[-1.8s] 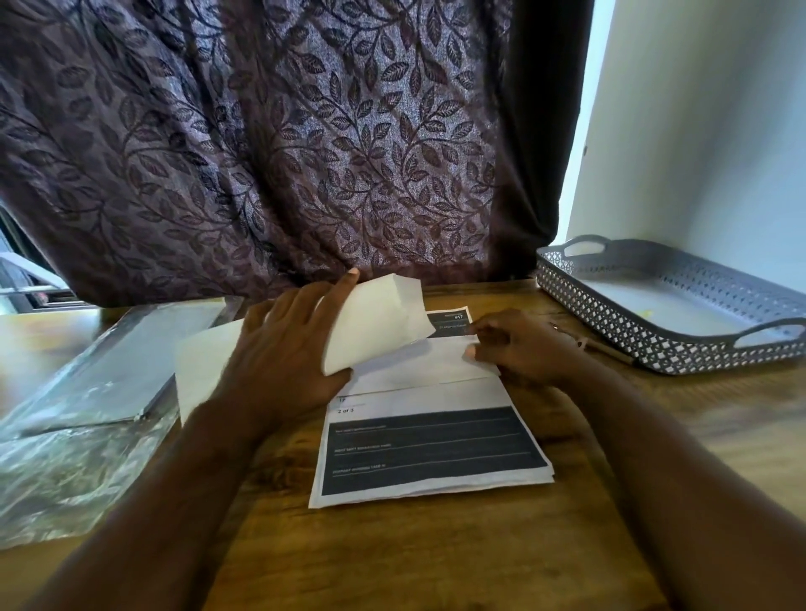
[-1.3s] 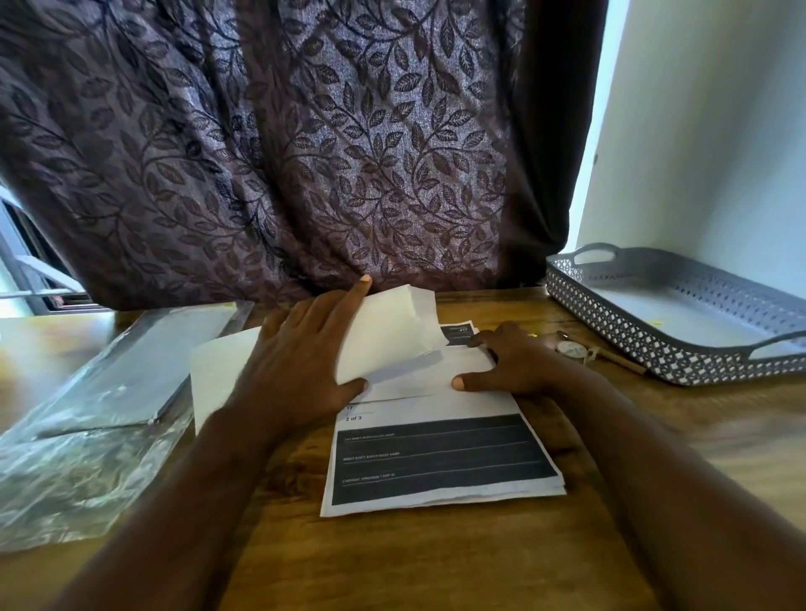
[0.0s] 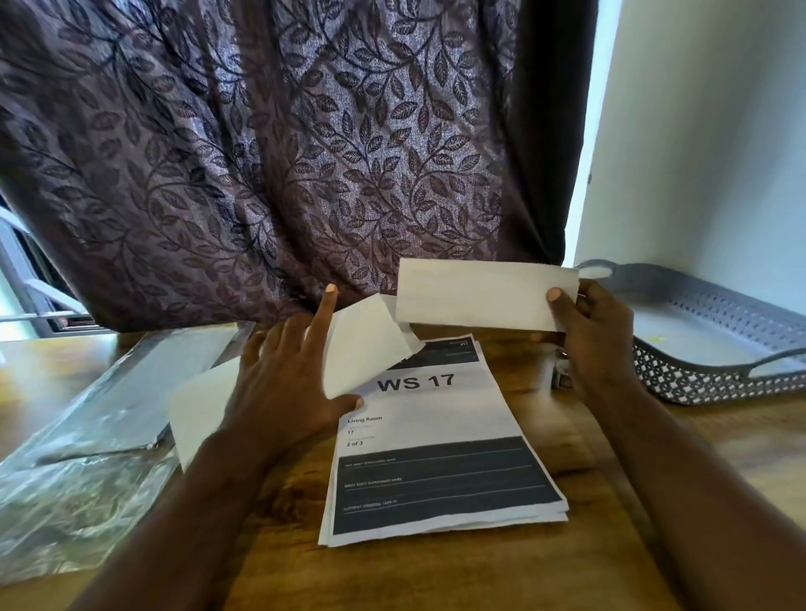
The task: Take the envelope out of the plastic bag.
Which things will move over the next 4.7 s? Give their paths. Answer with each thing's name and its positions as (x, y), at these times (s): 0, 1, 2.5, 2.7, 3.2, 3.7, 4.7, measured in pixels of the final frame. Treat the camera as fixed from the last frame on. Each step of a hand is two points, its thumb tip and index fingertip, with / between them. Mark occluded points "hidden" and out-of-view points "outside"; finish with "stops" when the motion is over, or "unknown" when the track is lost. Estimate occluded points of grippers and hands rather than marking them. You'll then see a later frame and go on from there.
long white envelope: (315, 375) (334, 382) (360, 391) (357, 396) (388, 439) (381, 481) (385, 485)
left hand: (368, 405)/(323, 288) (394, 410)/(357, 298) (412, 403)/(375, 306) (356, 343)/(331, 321) (383, 384)/(390, 375) (391, 381)/(391, 364) (386, 366)/(392, 382)
right hand: (556, 289)/(555, 283) (457, 327)/(449, 335) (423, 368)/(447, 322) (437, 359)/(457, 321) (470, 344)/(478, 333) (427, 368)/(425, 364) (420, 386)/(415, 390)

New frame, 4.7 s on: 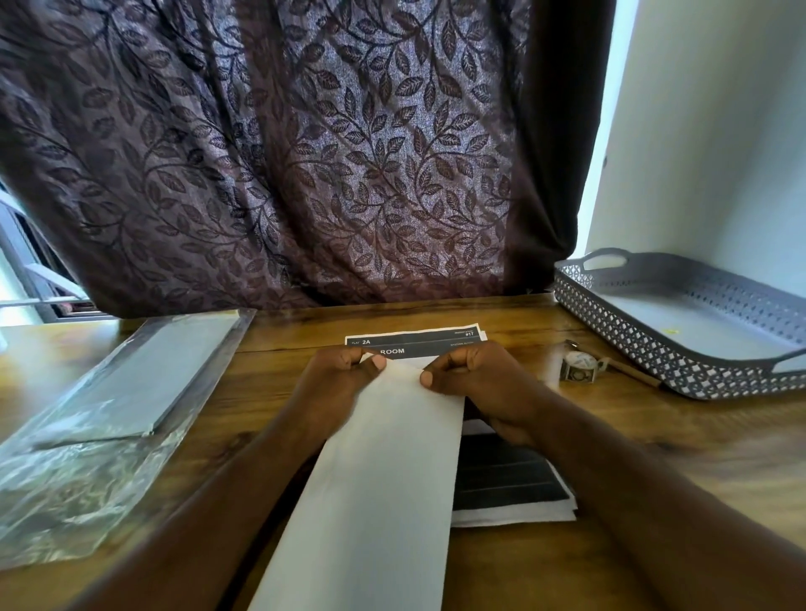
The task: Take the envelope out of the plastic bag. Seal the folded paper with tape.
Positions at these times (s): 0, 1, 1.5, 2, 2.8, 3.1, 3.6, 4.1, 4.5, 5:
long white envelope: (384, 479) (408, 417) (420, 388) (429, 447) (434, 462) stops
small patterned tape roll: (579, 367) (579, 367) (579, 367) (579, 367) (575, 357) (547, 354) (425, 364) (416, 357) (418, 364) (419, 356)
right hand: (423, 376)/(418, 381) (453, 329)/(432, 337) (470, 334)/(460, 338) (447, 375)/(461, 361) (561, 362)/(586, 352) (525, 350)/(543, 336) (427, 361)/(423, 366) (430, 372)/(417, 353) (429, 380)/(418, 362) (427, 377)/(422, 347)

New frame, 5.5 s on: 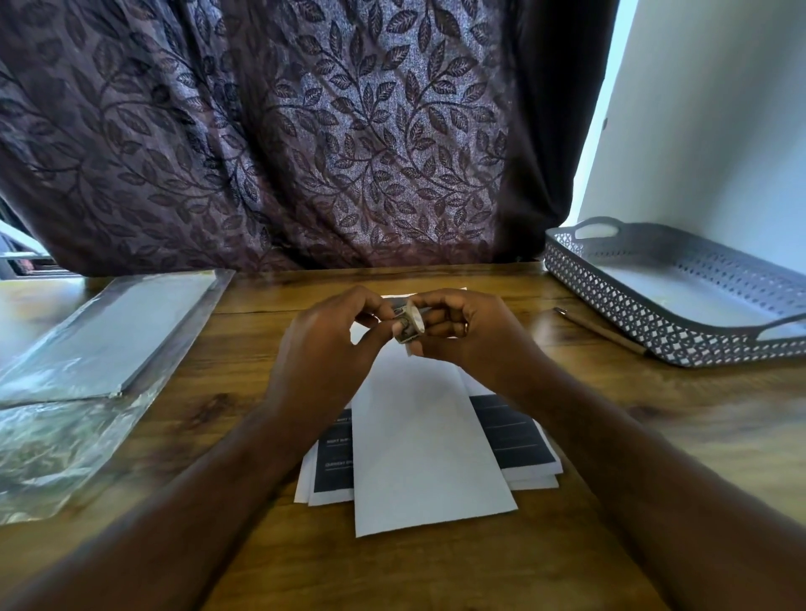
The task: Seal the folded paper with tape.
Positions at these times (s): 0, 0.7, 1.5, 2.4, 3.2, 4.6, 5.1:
small patterned tape roll: (408, 321) (411, 317) (407, 330) (417, 342) (552, 328) (565, 334) (565, 334)
small piece of patterned tape: hidden hidden hidden (438, 316) (612, 291) (399, 317) (434, 298)
left hand: (393, 323)/(386, 317) (389, 319)/(385, 316) (402, 342)/(408, 312) (408, 357)/(416, 323) (552, 342)/(546, 317) (405, 326)/(397, 303) (407, 334)/(397, 312)
right hand: (413, 348)/(408, 307) (416, 343)/(411, 307) (414, 350)/(416, 296) (444, 317)/(449, 315) (619, 294)/(625, 296) (408, 306)/(418, 320) (447, 297)/(451, 316)

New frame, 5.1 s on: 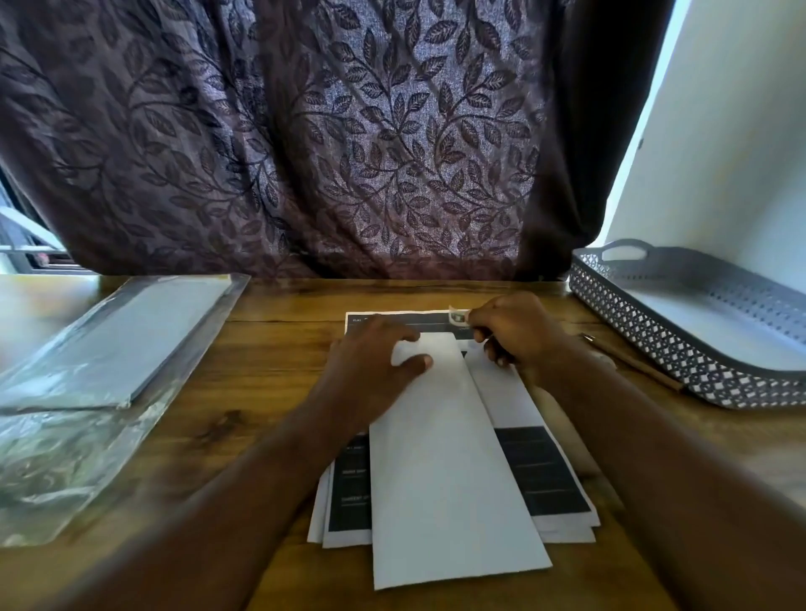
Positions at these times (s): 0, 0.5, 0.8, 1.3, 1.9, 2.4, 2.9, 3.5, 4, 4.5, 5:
long white envelope: (443, 454) (445, 457) (442, 456) (437, 455) (439, 457) (436, 455) (405, 457) stops
small piece of patterned tape: (458, 317) (436, 339) stops
left hand: (429, 355)/(419, 331) (448, 375)/(426, 329) (446, 355)/(437, 329) (439, 346)/(432, 338) (440, 345)/(432, 339) (427, 326)/(422, 332) (428, 325)/(424, 327) (430, 333)/(426, 332) (424, 336)/(427, 333) stops
right hand: (471, 317)/(475, 338) (448, 335)/(459, 350) (444, 333)/(459, 346) (454, 340)/(469, 348) (437, 327)/(465, 336) (442, 328)/(465, 340) (442, 332)/(461, 335) (441, 336)/(459, 333) (444, 320)/(464, 337) (447, 321)/(465, 337) (465, 332)/(467, 340)

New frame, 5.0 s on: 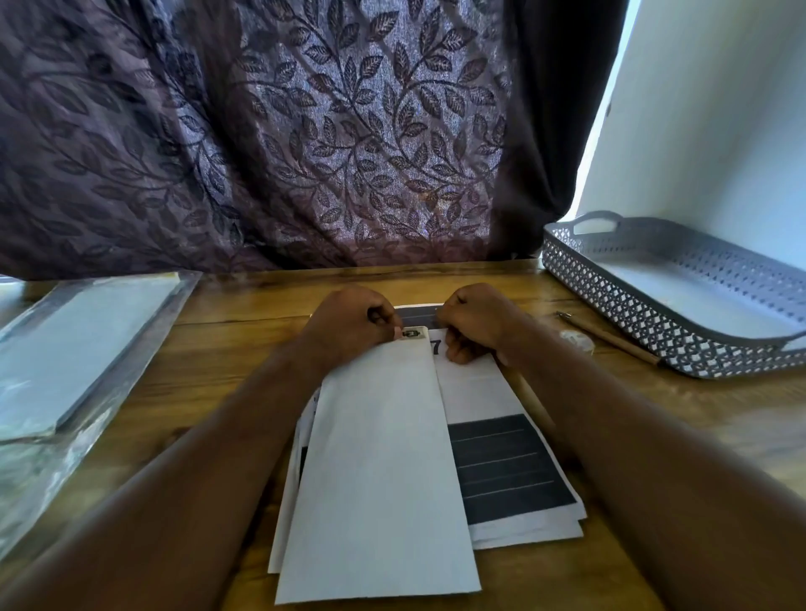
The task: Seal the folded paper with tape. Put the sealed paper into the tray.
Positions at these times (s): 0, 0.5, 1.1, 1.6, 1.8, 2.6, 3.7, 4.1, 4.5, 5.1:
long white envelope: (382, 451) (369, 435) (417, 415) (460, 374) (451, 346) (767, 247) (674, 292) stops
small piece of patterned tape: (412, 333) (414, 329) (399, 286) (435, 248) (420, 240) (732, 162) hidden hidden hidden hidden
left hand: (398, 332)/(399, 329) (386, 340)/(366, 316) (361, 296)/(359, 304) (409, 331)/(418, 318) (400, 321)/(406, 310) (730, 390)/(681, 369) (769, 448)/(706, 366) (754, 436)/(725, 380) (698, 406)/(697, 364) (357, 333)/(371, 334)
right hand: (438, 319)/(441, 328) (438, 328)/(446, 335) (428, 328)/(436, 341) (469, 292)/(462, 304) (494, 329)/(489, 342) outside (737, 315)/(724, 294) (658, 283)/(658, 276) (648, 317)/(634, 301) (460, 321)/(451, 328)

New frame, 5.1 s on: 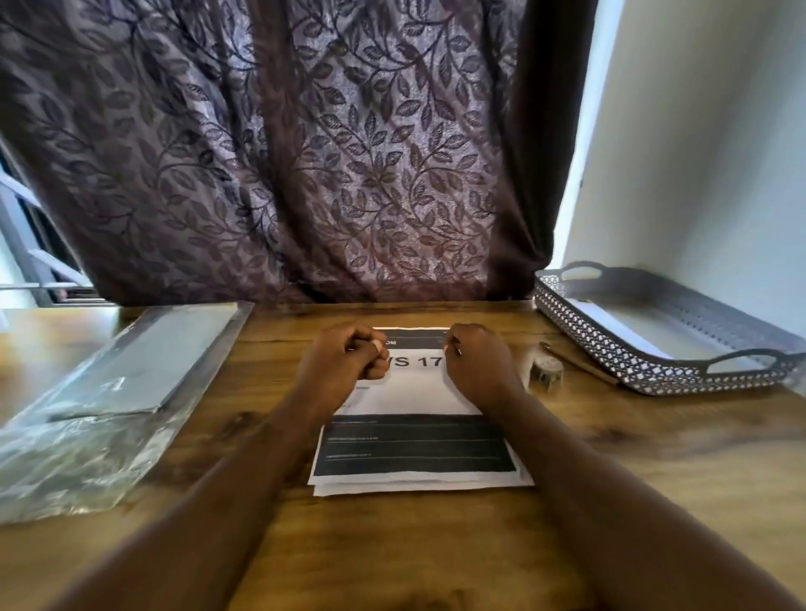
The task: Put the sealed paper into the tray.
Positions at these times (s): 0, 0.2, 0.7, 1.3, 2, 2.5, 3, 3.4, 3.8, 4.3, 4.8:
printed WS 17 sheet: (413, 403) (413, 403) (412, 400) (413, 399) (412, 404) (412, 416) (418, 414) (412, 416) (410, 419) (370, 414) (396, 398)
left hand: (375, 346)/(385, 347) (368, 351)/(374, 355) (371, 357)/(377, 359) (354, 335)/(345, 318) (339, 335)/(346, 326) (344, 330)/(350, 341) (368, 344)/(370, 343) (365, 342)/(368, 344) (357, 343)/(359, 343) (402, 353)/(401, 332) (351, 336)/(349, 341)
right hand: (453, 342)/(446, 348) (458, 337)/(463, 340) (459, 333)/(458, 334) (475, 326)/(473, 321) (471, 338)/(460, 325) (481, 334)/(458, 343) (444, 331)/(441, 326) (422, 342)/(421, 348) (460, 348)/(470, 357) (423, 346)/(418, 344) (459, 335)/(454, 336)

